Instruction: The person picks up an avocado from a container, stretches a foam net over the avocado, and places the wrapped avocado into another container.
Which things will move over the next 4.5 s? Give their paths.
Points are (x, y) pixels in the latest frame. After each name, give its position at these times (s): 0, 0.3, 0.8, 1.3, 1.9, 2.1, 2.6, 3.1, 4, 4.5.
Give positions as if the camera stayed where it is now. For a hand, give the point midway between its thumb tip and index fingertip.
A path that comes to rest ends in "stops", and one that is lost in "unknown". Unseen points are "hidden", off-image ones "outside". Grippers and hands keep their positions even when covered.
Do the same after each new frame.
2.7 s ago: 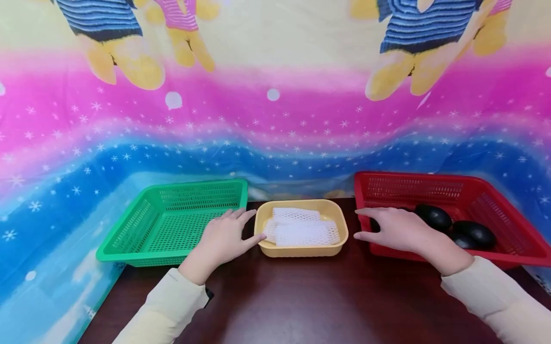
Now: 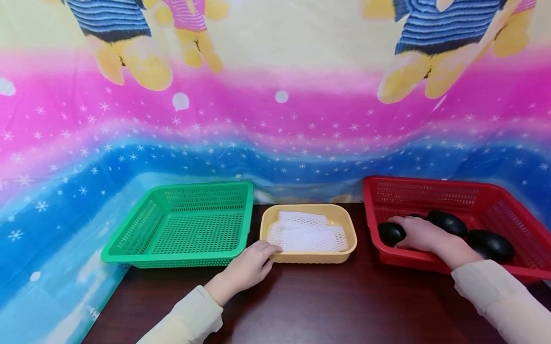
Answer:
dark green avocado: (393, 233) (392, 233) (396, 229) (402, 221) (400, 215) (395, 218) (372, 234) (344, 256) (320, 284) (319, 285)
right hand: (395, 235) (394, 235) (398, 233) (401, 224) (396, 216) (392, 219) (371, 234) (343, 258) (318, 284) (317, 284)

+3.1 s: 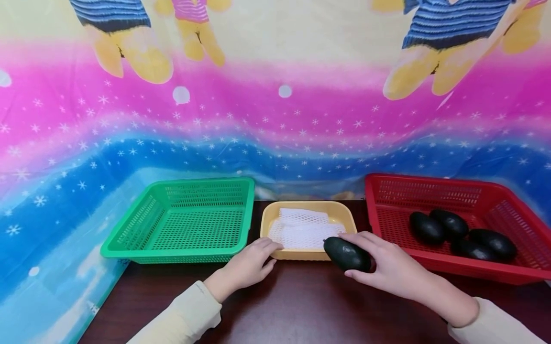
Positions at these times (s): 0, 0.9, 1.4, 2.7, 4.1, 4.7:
dark green avocado: (347, 255) (321, 283) stops
left hand: (282, 255) (279, 251) (281, 254) (294, 239) (293, 231) (290, 230)
right hand: (345, 257) (320, 282) (319, 282) (319, 283) (333, 262) (345, 242)

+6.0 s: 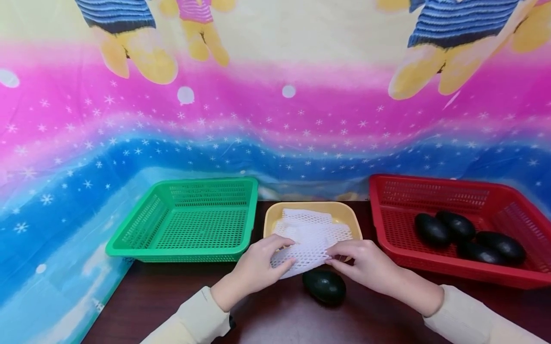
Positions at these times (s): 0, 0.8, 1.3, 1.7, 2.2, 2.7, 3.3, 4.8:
white foam net sleeve: (303, 256) (298, 269) (298, 271) (301, 272) (299, 276) (298, 278) (298, 281) (295, 282)
left hand: (298, 254) (305, 263) (297, 257) (291, 256) (299, 270) (304, 272) (293, 268) (291, 272)
right hand: (328, 263) (321, 266) (329, 272) (335, 277) (321, 275) (316, 281) (319, 279) (315, 283)

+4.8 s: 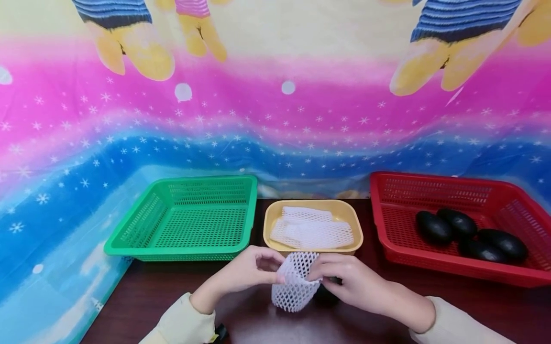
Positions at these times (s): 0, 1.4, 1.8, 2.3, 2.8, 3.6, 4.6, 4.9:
dark green avocado: (327, 290) (327, 290) (327, 290) (327, 290) (327, 290) (322, 285) (318, 278) (314, 281)
white foam net sleeve: (295, 282) (287, 284) (288, 287) (268, 270) (269, 275) (269, 277) (272, 277) (274, 277)
left hand: (291, 271) (298, 270) (303, 277) (282, 261) (281, 274) (277, 279) stops
right hand: (315, 282) (311, 289) (304, 278) (325, 258) (330, 271) (324, 285) (322, 282) (318, 284)

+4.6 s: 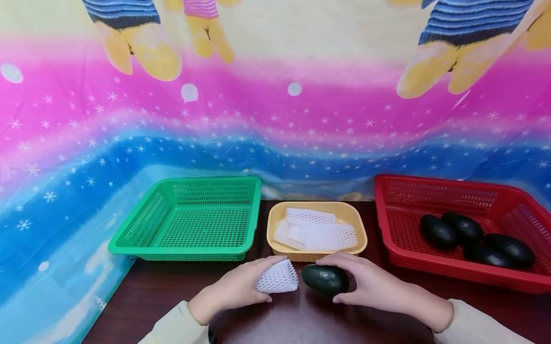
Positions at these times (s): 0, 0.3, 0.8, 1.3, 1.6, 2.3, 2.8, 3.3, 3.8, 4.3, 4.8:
dark green avocado: (325, 280) (320, 283) (318, 287) (316, 287) (316, 288) (311, 289) (307, 288) (307, 284) (305, 287) (304, 286) (302, 275)
white foam net sleeve: (275, 278) (278, 279) (285, 284) (290, 285) (292, 286) (298, 288) (300, 287) (300, 284) (303, 287) (302, 287) (301, 275)
left hand: (282, 280) (285, 281) (294, 282) (302, 287) (304, 286) (310, 289) (311, 288) (313, 287) (315, 289) (306, 287) (305, 276)

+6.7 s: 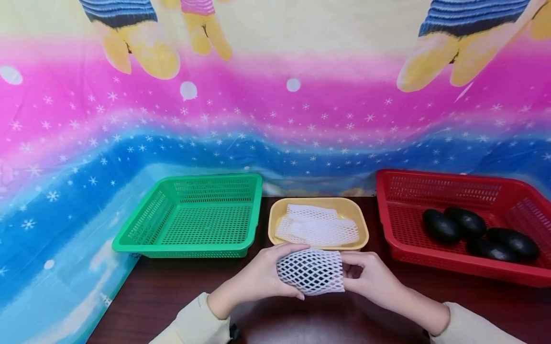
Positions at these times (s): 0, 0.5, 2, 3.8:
dark green avocado: (306, 271) (305, 271) (307, 262) (204, 206)
white foam net sleeve: (310, 271) (309, 270) (311, 262) (206, 204)
left hand: (312, 271) (311, 271) (312, 262) (207, 207)
right hand: (336, 275) (338, 269) (442, 207) (441, 228)

